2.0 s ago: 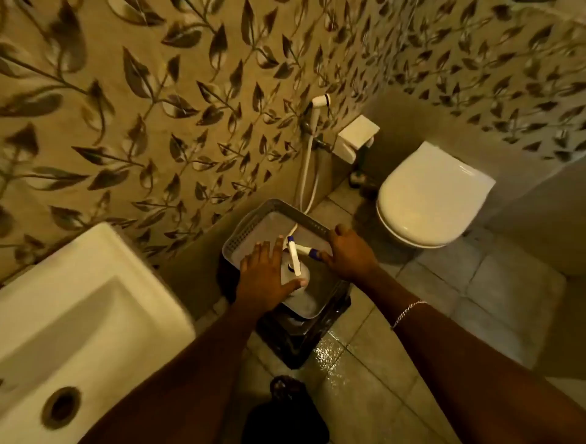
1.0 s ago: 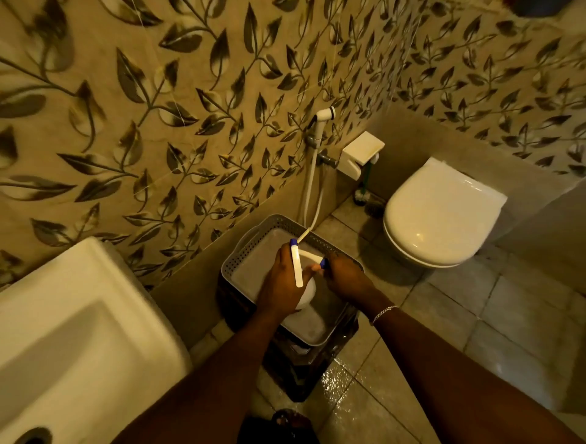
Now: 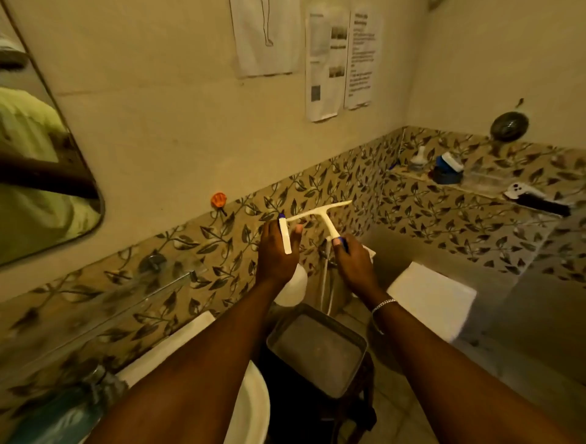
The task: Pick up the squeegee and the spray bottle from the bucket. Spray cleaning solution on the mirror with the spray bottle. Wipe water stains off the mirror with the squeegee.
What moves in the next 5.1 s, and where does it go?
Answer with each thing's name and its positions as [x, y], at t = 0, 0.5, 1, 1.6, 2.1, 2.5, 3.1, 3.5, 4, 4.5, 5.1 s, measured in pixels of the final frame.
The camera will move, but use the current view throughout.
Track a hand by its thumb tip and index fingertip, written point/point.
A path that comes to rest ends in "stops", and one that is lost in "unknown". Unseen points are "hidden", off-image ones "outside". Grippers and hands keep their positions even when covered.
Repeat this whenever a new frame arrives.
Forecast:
white spray bottle with blue nozzle: [291, 272] [200, 226] outside outside outside outside outside outside outside [10, 351] outside
white squeegee with blue grip: [328, 222] [260, 135] [94, 19] outside outside outside outside outside [64, 258] [110, 213] outside
left hand: [298, 227]/[286, 224] [193, 162]/[187, 172] outside outside outside outside outside outside outside [2, 259]/[25, 279] outside
right hand: [336, 240]/[333, 243] [271, 161]/[269, 174] [114, 71]/[120, 91] outside outside outside outside outside [65, 283]/[65, 280] [116, 237]/[109, 244] outside

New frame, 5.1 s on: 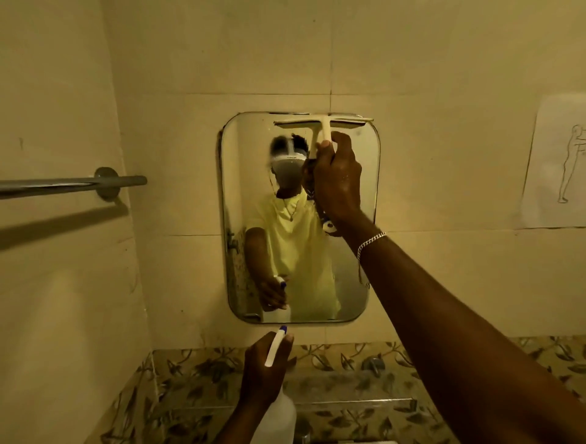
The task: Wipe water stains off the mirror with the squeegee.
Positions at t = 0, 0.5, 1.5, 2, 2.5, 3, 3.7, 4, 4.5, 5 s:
white spray bottle with blue nozzle: [277, 401] [273, 401] [278, 388] [276, 385] [268, 393] [269, 338] [268, 415] [268, 411] [267, 408] [265, 428]
white squeegee with blue grip: [327, 131] [320, 198] [376, 136] [374, 133] [356, 350] [362, 320] [363, 191] [353, 121] [345, 172] [345, 350]
left hand: [287, 334]/[289, 349] [283, 331]/[286, 344] [290, 328]/[292, 343] [286, 321]/[290, 334] [280, 326]/[281, 340] [272, 277]/[275, 285] [276, 358]/[280, 364] [275, 354]/[279, 368] [273, 354]/[276, 362] [273, 363]/[277, 378]
right hand: [332, 142]/[328, 140] [322, 215]/[324, 203] [384, 146]/[378, 146] [381, 144]/[374, 143] [358, 371]/[356, 356] [367, 343]/[367, 327] [368, 210]/[364, 197] [361, 130]/[353, 127] [347, 187]/[342, 180] [347, 371]/[349, 356]

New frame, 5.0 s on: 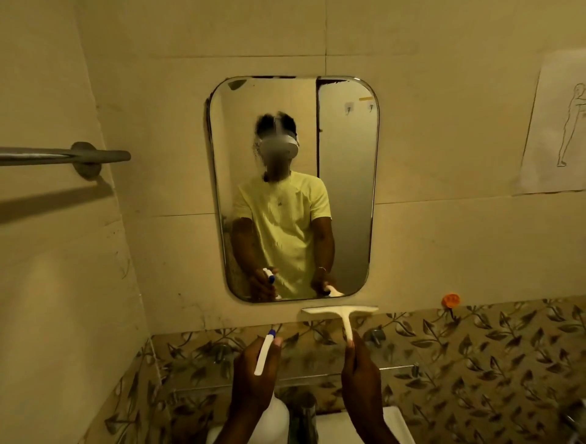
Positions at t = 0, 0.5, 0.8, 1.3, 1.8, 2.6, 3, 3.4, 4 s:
white spray bottle with blue nozzle: [271, 402] [262, 397] [249, 392] [246, 388] [238, 395] [233, 386] [231, 387] [225, 399] [250, 401]
white squeegee with blue grip: [346, 323] [308, 124] [291, 88] [282, 126] [297, 332] [252, 99] [247, 225] [273, 308] [349, 321]
left hand: [275, 339]/[280, 353] [268, 336]/[272, 345] [250, 332]/[258, 344] [248, 328]/[255, 342] [244, 334]/[249, 347] [238, 327]/[240, 344] [237, 329]/[240, 341] [232, 341]/[235, 348] [257, 339]/[262, 353]
right hand: [350, 343]/[350, 329] [315, 137]/[309, 131] [298, 99]/[294, 101] [283, 144]/[286, 135] [296, 352]/[299, 339] [256, 113]/[260, 109] [245, 253]/[251, 235] [276, 344]/[281, 321] [354, 351]/[350, 340]

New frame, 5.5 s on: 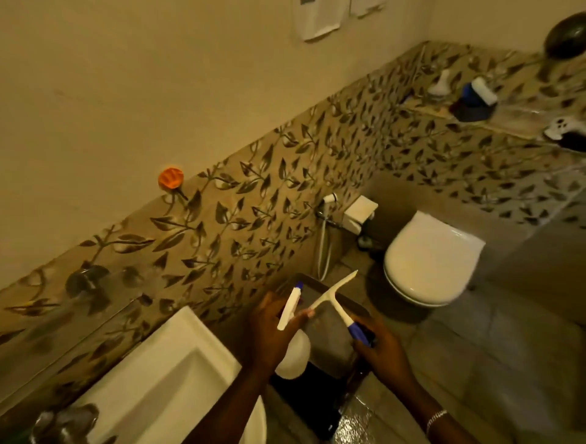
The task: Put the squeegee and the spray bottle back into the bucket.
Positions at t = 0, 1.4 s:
white spray bottle with blue nozzle: [293, 339] [316, 334]
white squeegee with blue grip: [339, 308] [316, 312]
left hand: [312, 312]/[302, 300] [325, 323]/[310, 326]
right hand: [350, 342]/[352, 319] [331, 324]/[328, 313]

